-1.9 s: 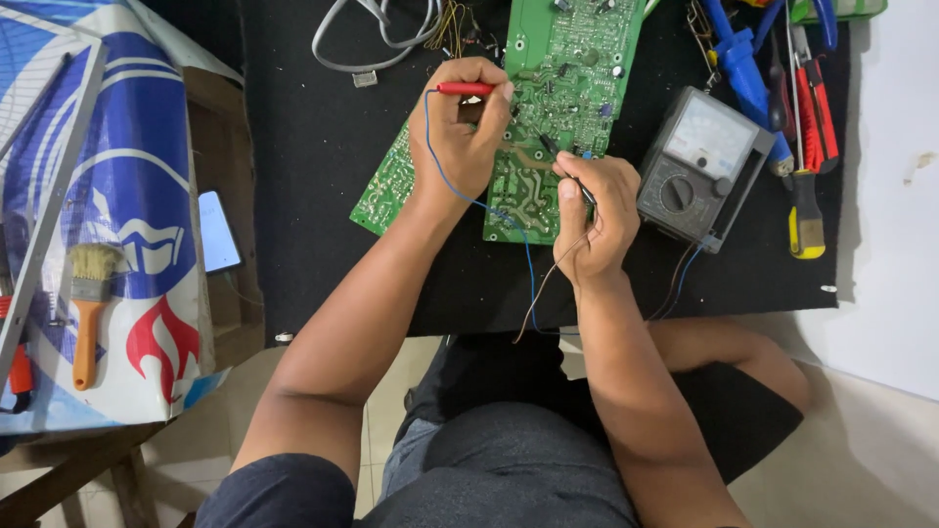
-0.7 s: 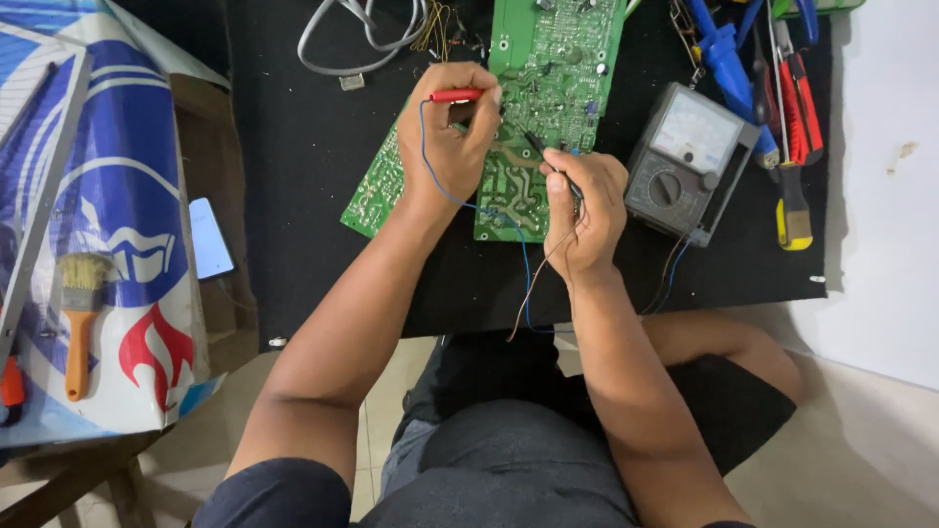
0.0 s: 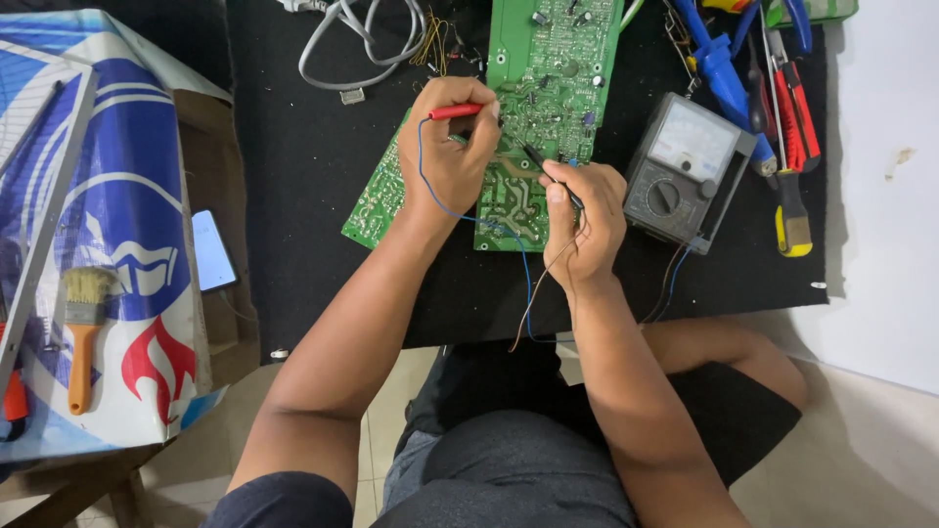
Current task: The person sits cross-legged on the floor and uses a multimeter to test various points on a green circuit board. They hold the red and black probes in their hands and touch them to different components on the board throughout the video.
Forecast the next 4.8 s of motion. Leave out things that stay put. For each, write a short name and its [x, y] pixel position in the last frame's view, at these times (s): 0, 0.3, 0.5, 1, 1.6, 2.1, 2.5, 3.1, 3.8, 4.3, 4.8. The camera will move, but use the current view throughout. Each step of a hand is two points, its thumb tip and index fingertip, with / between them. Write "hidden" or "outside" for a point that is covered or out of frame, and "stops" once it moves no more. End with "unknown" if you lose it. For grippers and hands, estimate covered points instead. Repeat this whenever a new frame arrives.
red multimeter probe: [465, 110] [466, 113] [465, 110] [465, 112] [463, 108] [463, 109] [463, 108] [447, 104] stops
left hand: [487, 105]/[493, 103] [488, 105]/[495, 104] [487, 104]/[494, 106] [487, 106]/[495, 105] [488, 104]/[494, 105] [487, 105]/[493, 106] [488, 105]/[493, 104] [481, 101]/[473, 98] stops

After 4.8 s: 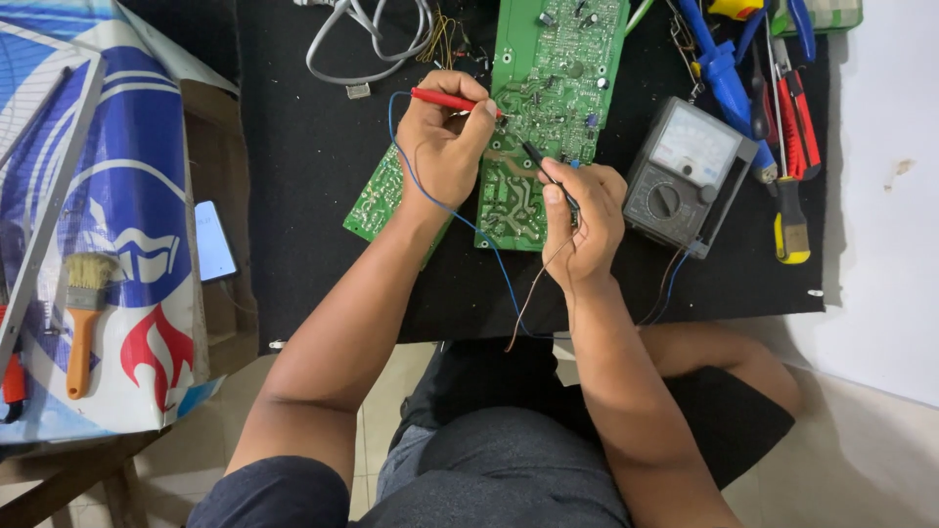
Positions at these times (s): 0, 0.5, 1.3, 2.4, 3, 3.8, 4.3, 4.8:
red multimeter probe: [453, 103] [455, 100] [456, 104] [452, 98] [465, 100] [473, 111] [460, 101] [464, 102]

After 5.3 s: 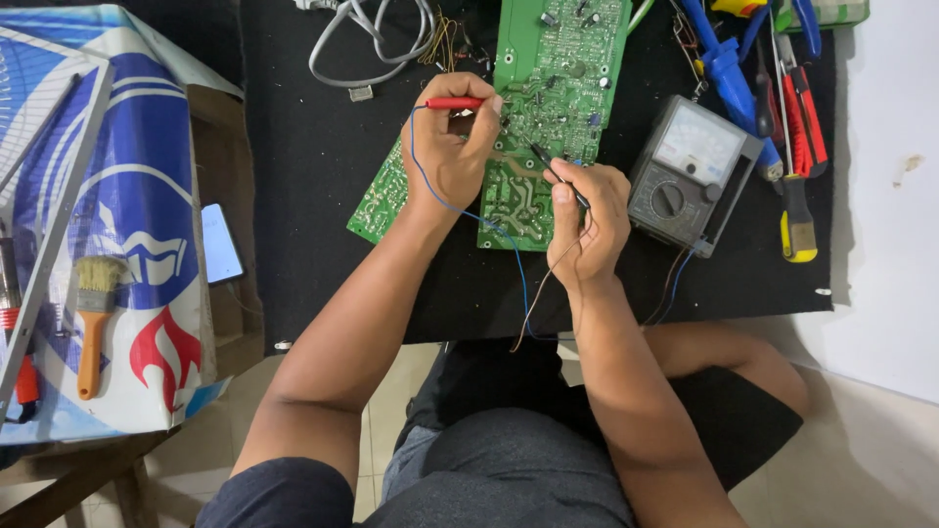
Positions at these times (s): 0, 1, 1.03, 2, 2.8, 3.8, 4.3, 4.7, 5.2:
left hand: [493, 100]/[492, 99] [493, 100]/[492, 98] [493, 100]/[492, 99] [493, 100]/[492, 98] [493, 100]/[490, 95] [477, 90]/[474, 89] stops

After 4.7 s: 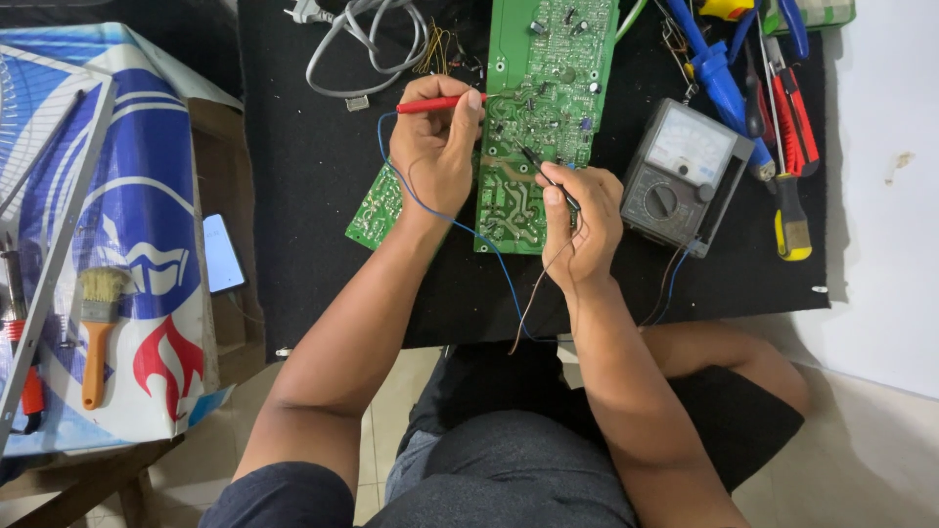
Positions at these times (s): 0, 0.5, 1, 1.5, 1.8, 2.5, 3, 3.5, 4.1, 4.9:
red multimeter probe: [442, 103] [440, 105] [445, 109] [447, 108] [447, 107] [458, 111] [454, 109] [445, 107] stops
black multimeter probe: [550, 179] [556, 179] [556, 181] [553, 178] [552, 178] [571, 181] [576, 185] [575, 185] [578, 184] [604, 189]
left hand: [470, 98]/[468, 97] [469, 99]/[464, 99] [474, 103]/[466, 99] [475, 104]/[468, 99] [474, 103]/[469, 98] [491, 107]/[486, 102] [481, 106]/[480, 97] [470, 101]/[470, 99] stops
right hand: [552, 192]/[545, 168] [561, 195]/[553, 172] [559, 194]/[552, 173] [554, 193]/[547, 170] [554, 194]/[546, 170] [575, 198]/[567, 173] [572, 195]/[572, 174] [570, 195]/[570, 177] [576, 192]/[575, 172] [593, 186]/[604, 172]

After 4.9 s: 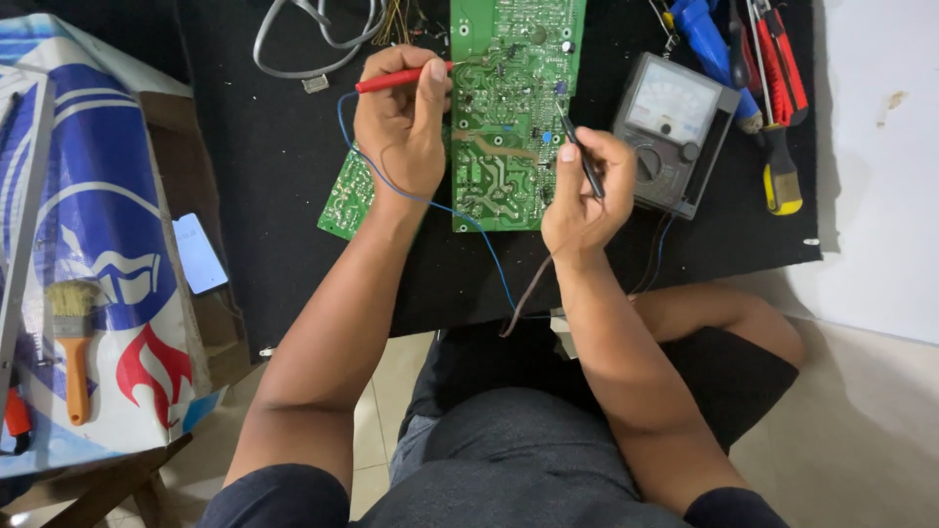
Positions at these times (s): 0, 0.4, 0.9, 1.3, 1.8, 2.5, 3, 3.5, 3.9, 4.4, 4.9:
red multimeter probe: [405, 76] [405, 78] [406, 78] [407, 77] [407, 77] [407, 79] [406, 78] [397, 86] [411, 75] [438, 94] [451, 105]
black multimeter probe: [582, 155] [582, 153] [581, 152] [573, 157] [560, 147] [558, 147] [550, 149] [550, 157] [546, 154] [556, 152] [555, 155]
left hand: [432, 66]/[435, 68] [433, 68]/[431, 65] [433, 70]/[431, 66] [435, 67]/[432, 64] [436, 68]/[433, 65] [437, 70]/[431, 65] [435, 69]/[433, 67] [429, 71]/[420, 63] [440, 70]/[439, 64] [471, 91]/[465, 84] [483, 101]/[478, 96]
right hand: [571, 153]/[581, 137] [571, 151]/[570, 138] [571, 150]/[568, 136] [559, 155]/[563, 135] [553, 154]/[554, 130] [549, 152]/[550, 126] [544, 156]/[542, 131] [534, 146]/[532, 125] [540, 152]/[543, 130] [546, 160]/[550, 135] [551, 160]/[549, 141]

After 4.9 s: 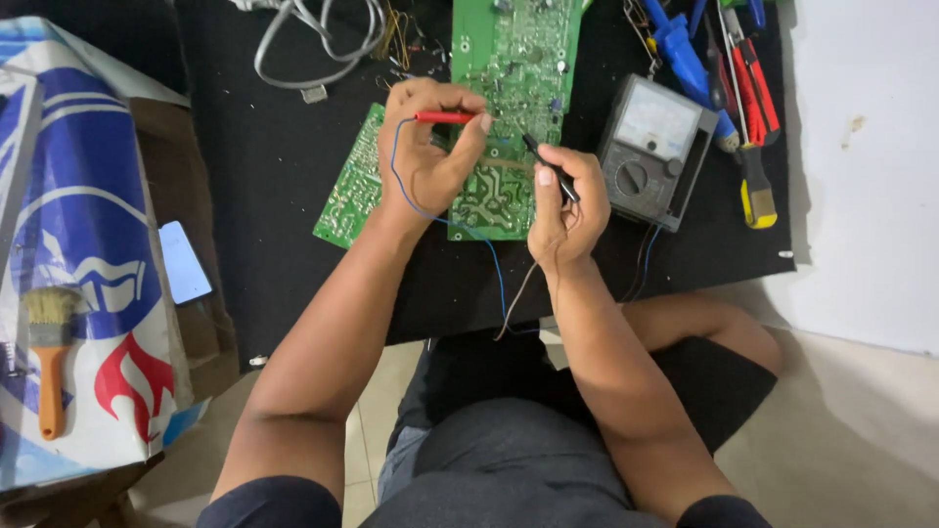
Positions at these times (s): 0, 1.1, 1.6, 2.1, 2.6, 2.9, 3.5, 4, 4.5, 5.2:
red multimeter probe: [452, 117] [453, 106] [452, 103] [416, 100] [446, 106] [442, 108] [447, 107] [452, 109] [458, 109] [41, 148]
black multimeter probe: [550, 167] [548, 167] [548, 163] [547, 168] [546, 168] [532, 170] [522, 164] stops
left hand: [483, 114]/[478, 109] [487, 100]/[488, 105] [481, 94]/[483, 95] [435, 88]/[447, 112] [471, 100]/[466, 107] [467, 103]/[465, 110] [471, 99]/[467, 110] [474, 102]/[471, 104] [480, 102]/[476, 104] [28, 155]/outside
right hand: [546, 171]/[544, 153] [539, 168]/[538, 151] [539, 158]/[537, 147] [539, 169]/[539, 150] [541, 174]/[539, 155] [527, 174]/[523, 159] [515, 175]/[515, 152] stops

